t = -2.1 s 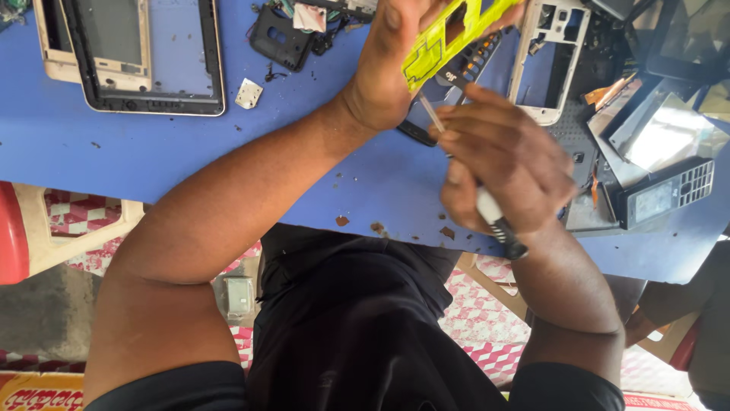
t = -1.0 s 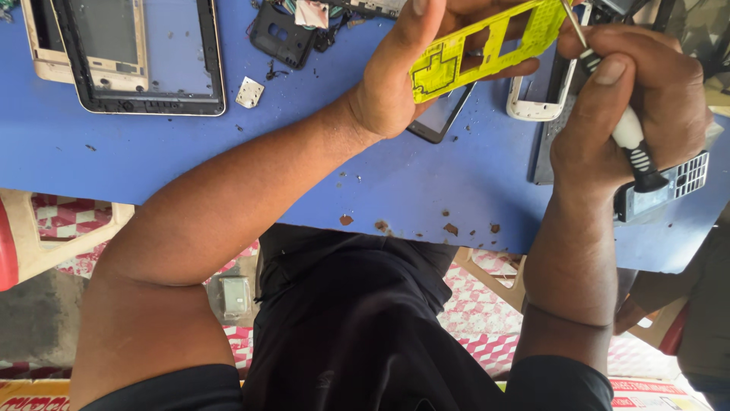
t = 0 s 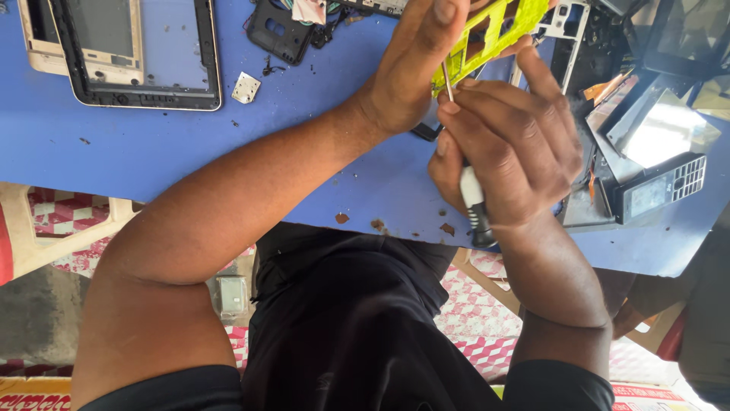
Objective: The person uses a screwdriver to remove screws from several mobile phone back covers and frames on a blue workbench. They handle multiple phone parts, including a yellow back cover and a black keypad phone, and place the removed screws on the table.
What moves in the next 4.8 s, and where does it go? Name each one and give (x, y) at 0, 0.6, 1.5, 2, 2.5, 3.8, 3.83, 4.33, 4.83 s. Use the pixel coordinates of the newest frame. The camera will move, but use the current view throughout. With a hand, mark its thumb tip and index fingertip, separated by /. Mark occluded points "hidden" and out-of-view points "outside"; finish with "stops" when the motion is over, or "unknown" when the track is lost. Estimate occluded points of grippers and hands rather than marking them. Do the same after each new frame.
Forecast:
yellow phone back cover: (490, 34) (586, 46) (478, 64) (465, 55) (465, 64) (448, 72) (445, 72) (444, 63) (451, 66)
black and white screwdriver: (470, 183) outside (622, 129) (445, 186) (474, 196) (541, 166) (553, 160) (614, 123) (596, 135)
left hand: (448, 9)/(512, 8) (534, 18)/(624, 5) (423, 20)/(515, 22) (443, 9)/(489, 47) outside/(519, 27) (397, 71)/(475, 55) (398, 71)/(476, 52) (409, 47)/(466, 48) (417, 8)/(498, 31)
right hand: (439, 112)/(443, 105) outside (621, 56)/(621, 47) (424, 111)/(430, 105) (437, 139)/(448, 129) (503, 117)/(504, 99) (510, 110)/(510, 93) (587, 58)/(580, 47) (574, 63)/(575, 48)

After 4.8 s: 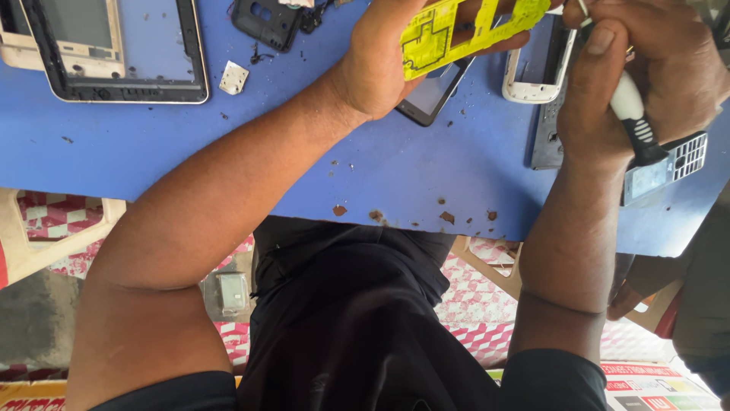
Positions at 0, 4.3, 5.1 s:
black and white screwdriver: (623, 94) (606, 28) (658, 2)
black keypad phone housing: (441, 85) (525, 7) (519, 1)
right hand: (603, 18)/(603, 4) (529, 52)/outside outside

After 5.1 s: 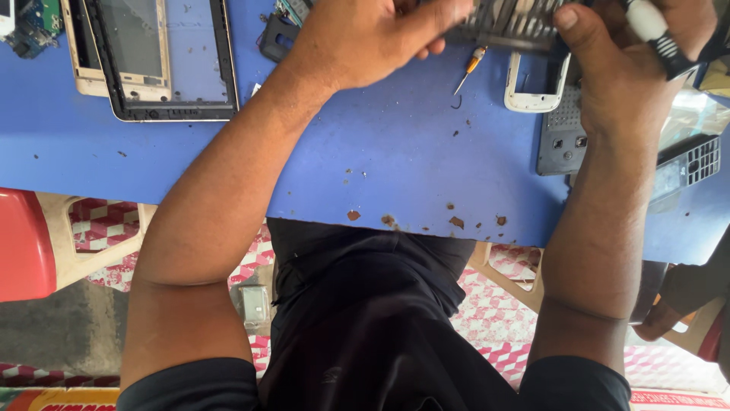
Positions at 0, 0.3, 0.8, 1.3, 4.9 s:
black and white screwdriver: (644, 19) (669, 41) (634, 80) (611, 84) (527, 84)
right hand: (575, 17)/outside outside (553, 55)/(614, 30) (533, 57)/(577, 33) (496, 50)/(507, 34)

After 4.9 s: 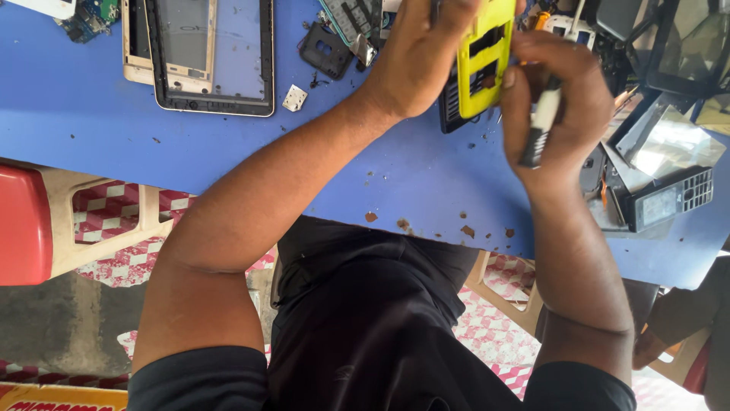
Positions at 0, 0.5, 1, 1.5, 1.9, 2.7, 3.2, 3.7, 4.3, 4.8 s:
yellow phone back cover: (486, 55) (477, 36) outside hidden hidden hidden hidden hidden hidden hidden
black and white screwdriver: (547, 105) (518, 112) (581, 49) (570, 141) (502, 234) (505, 235) (488, 245) (492, 244) (492, 232) (495, 240)
black keypad phone housing: hidden (460, 23) (484, 58) (506, 89) (460, 183) (425, 147) (467, 154) (476, 156) (490, 156) (484, 158)
right hand: (519, 72)/(532, 58) (460, 89)/(511, 45) (524, 5)/outside (509, 125)/(567, 90) (473, 211)/(502, 192) (492, 210)/(519, 186) (467, 212)/(479, 201) (472, 215)/(489, 205) (483, 205)/(498, 189) (490, 215)/(510, 195)

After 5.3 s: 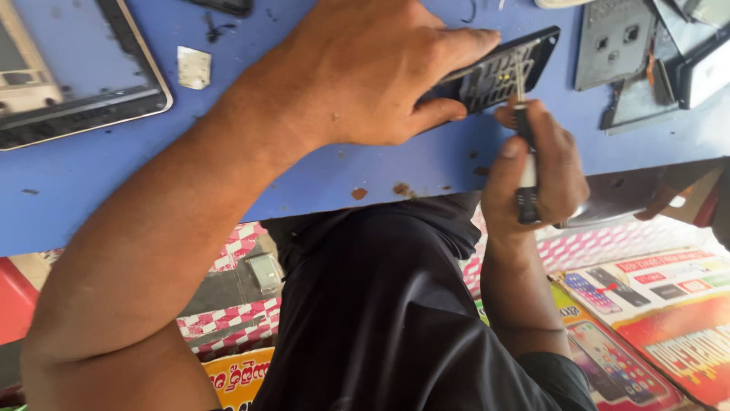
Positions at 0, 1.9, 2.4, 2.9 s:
black keypad phone housing: (485, 78) hidden hidden (488, 7)

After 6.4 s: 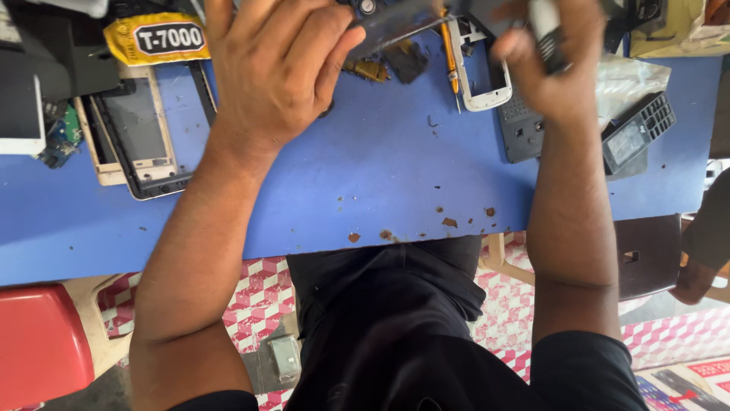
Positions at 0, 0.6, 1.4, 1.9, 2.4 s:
black and white screwdriver: hidden (546, 35) (470, 168) (463, 169) (457, 172)
metal-backed phone display panel: (397, 21) (414, 51) (442, 111) stops
left hand: (352, 36)/(340, 24) (399, 79)/(411, 12) (412, 129)/(447, 75) stops

